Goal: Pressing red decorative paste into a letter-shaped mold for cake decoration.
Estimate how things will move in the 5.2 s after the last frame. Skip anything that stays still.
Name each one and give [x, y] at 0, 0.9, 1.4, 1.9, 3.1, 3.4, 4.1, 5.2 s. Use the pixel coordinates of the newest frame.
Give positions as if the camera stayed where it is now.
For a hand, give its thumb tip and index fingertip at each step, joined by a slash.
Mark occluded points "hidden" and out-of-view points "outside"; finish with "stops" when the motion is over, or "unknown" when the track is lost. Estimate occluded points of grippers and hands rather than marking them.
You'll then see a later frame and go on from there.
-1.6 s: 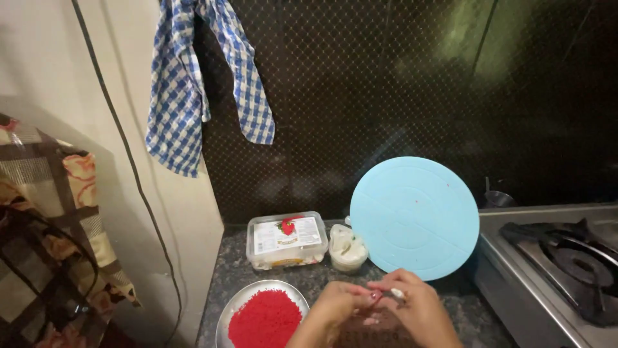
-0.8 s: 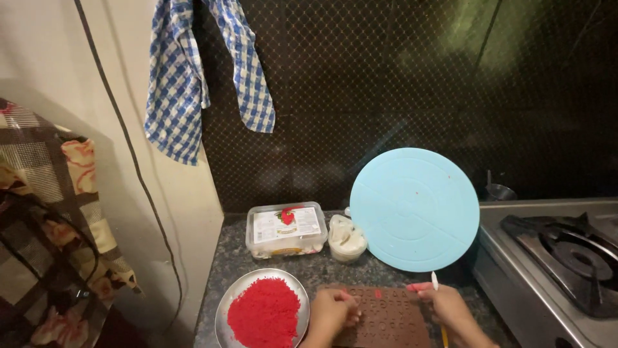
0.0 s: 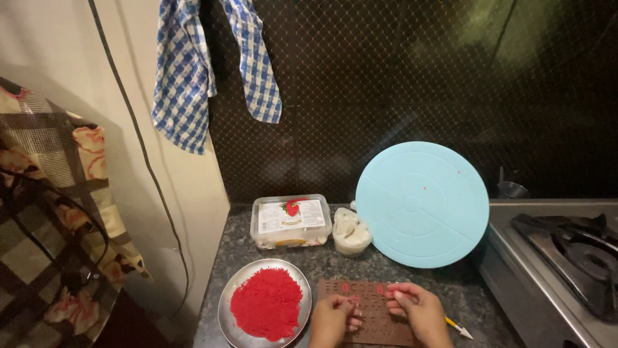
yellow modelling tool with white tips: [448, 321] [429, 308] [434, 297] [424, 293] [430, 301] stops
small lump of red paste: [393, 288] [406, 296] [413, 300] hidden [366, 257] [370, 257] [412, 306] [397, 332]
left hand: [351, 302]/[353, 305] [360, 313]/[353, 313] [365, 316]/[356, 316] [364, 313]/[357, 314] [353, 263]/[360, 253] [336, 269]/[340, 263] [339, 302]/[343, 307] [383, 330]/[371, 321]
right hand: [397, 292]/[391, 288] [408, 300]/[405, 291] [405, 310]/[407, 300] [433, 281]/[423, 285] [355, 277]/[363, 267] [373, 267]/[368, 258] [412, 306]/[407, 300] [400, 332]/[398, 323]

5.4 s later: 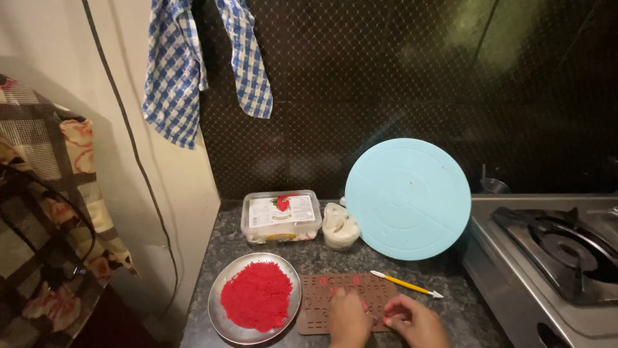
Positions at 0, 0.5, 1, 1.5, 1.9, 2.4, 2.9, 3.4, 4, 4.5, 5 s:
yellow modelling tool with white tips: [407, 284] [407, 284] [407, 284] [407, 284] [424, 281] [434, 295] [439, 320] [438, 323] [432, 311] [434, 317] [438, 320]
small lump of red paste: [387, 321] [382, 323] [388, 317] [396, 318] [403, 320] stops
left hand: [370, 318]/[362, 309] [379, 311]/[358, 304] [383, 310]/[357, 295] [387, 304]/[363, 295] [393, 310]/[366, 297] [389, 310]/[361, 293] [394, 311]/[364, 293] [398, 324]/[364, 297] [394, 325]/[367, 302] [374, 303]/[361, 299] [373, 300]/[361, 296]
right hand: [386, 321]/[388, 313] [395, 338]/[382, 320] [397, 320]/[390, 311] [390, 318]/[404, 302] [408, 290]/[409, 289] [415, 291]/[415, 285] [418, 313]/[415, 309] [417, 319]/[418, 317] [417, 304]/[416, 307] [417, 308]/[416, 305] [412, 314]/[411, 306]

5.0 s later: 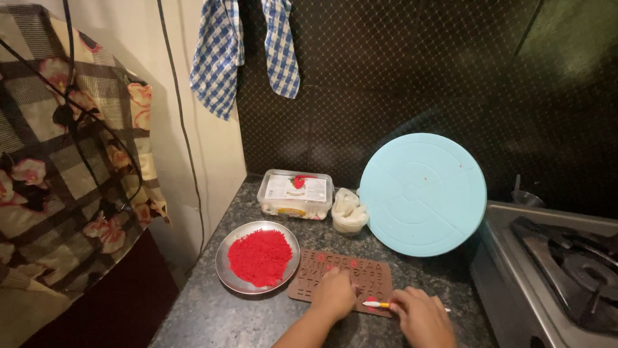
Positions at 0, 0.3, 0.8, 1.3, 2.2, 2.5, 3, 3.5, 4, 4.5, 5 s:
yellow modelling tool with white tips: [397, 306] [398, 307] [399, 310] [399, 305] [402, 312] [420, 312] [405, 286] [422, 298] [418, 306] [408, 305] [410, 300]
left hand: [357, 287]/[348, 282] [357, 288]/[348, 286] [358, 287]/[347, 283] [363, 289]/[346, 284] [374, 301]/[347, 282] [374, 294]/[348, 281] [375, 307]/[345, 280] [372, 292]/[344, 281] [368, 305]/[344, 284] [371, 293]/[343, 283] [373, 312]/[342, 284]
right hand: [391, 307]/[394, 301] [393, 306]/[398, 306] [397, 312]/[401, 308] [394, 303]/[399, 304] [399, 320]/[398, 313] [412, 316]/[407, 307] [406, 295]/[401, 278] [406, 294]/[403, 288] [399, 303]/[396, 303] [396, 302]/[393, 303] [396, 298]/[392, 300]

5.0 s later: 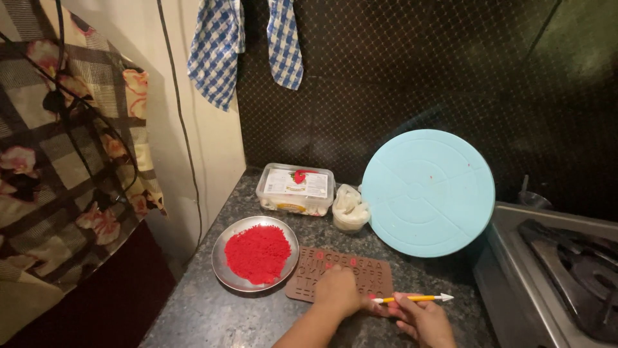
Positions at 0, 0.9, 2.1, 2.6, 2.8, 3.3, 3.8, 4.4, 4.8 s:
yellow modelling tool with white tips: [413, 299] [412, 301] [416, 302] [418, 298] [421, 297] [430, 301] [422, 296] [409, 280] [409, 280]
small lump of red paste: [373, 299] [373, 299] [373, 299] [374, 292] [374, 291] [373, 292] [371, 283] stops
left hand: [378, 310]/[347, 281] [370, 323]/[346, 278] [373, 300]/[347, 278] [368, 284]/[346, 275] [370, 288]/[347, 275] [376, 299]/[347, 275] [375, 286]/[348, 277] [374, 295]/[350, 280] [372, 295]/[348, 279]
right hand: [400, 296]/[396, 298] [401, 294]/[396, 301] [404, 295]/[399, 302] [406, 291]/[402, 297] [409, 288]/[405, 296] [422, 290]/[414, 301] [418, 283]/[412, 300] [379, 324]/[370, 300] [381, 321]/[376, 298]

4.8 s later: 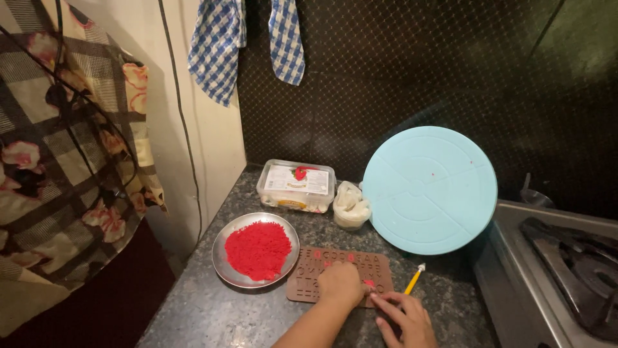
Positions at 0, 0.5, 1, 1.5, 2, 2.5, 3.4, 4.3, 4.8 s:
small lump of red paste: [370, 284] [369, 283] [369, 283] [369, 285] [370, 283] [366, 281] hidden [380, 277] [387, 269]
left hand: [373, 294]/[349, 278] [374, 293]/[348, 276] [373, 294]/[348, 276] [372, 293]/[348, 277] [374, 295]/[347, 277] [371, 289]/[348, 276] [372, 284]/[346, 276] [381, 281]/[344, 276] [371, 256]/[345, 273]
right hand: [382, 320]/[376, 297] [379, 313]/[382, 293] [374, 304]/[386, 292] [377, 302]/[386, 295] [392, 295]/[387, 288] [374, 293]/[383, 288] [376, 284]/[367, 273] [387, 276]/[379, 273] [394, 268]/[386, 267]

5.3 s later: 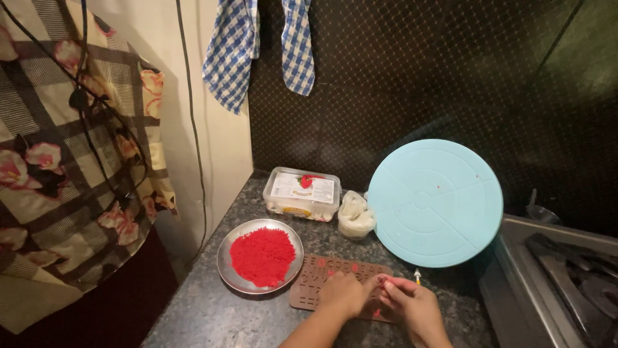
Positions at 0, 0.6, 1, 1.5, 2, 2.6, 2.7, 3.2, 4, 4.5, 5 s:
small lump of red paste: [383, 281] [388, 289] [383, 304] [391, 295] [384, 303] [388, 298] [390, 296] [385, 307] [386, 299] [391, 307] [392, 311]
left hand: [381, 278]/[350, 286] [358, 288]/[358, 295] [369, 299]/[357, 301] [368, 299]/[358, 298] [365, 305]/[353, 294] [366, 312]/[355, 298] [373, 316]/[354, 296] [377, 315]/[353, 291] [378, 299]/[352, 291] [373, 296]/[353, 291] [367, 294]/[354, 291]
right hand: [390, 283]/[383, 279] [396, 295]/[388, 290] [383, 303]/[385, 299] [389, 294]/[388, 294] [378, 313]/[385, 303] [388, 300]/[389, 296] [390, 299]/[389, 294] [385, 307]/[386, 302] [388, 299]/[388, 294] [392, 307]/[389, 305] [400, 314]/[388, 304]

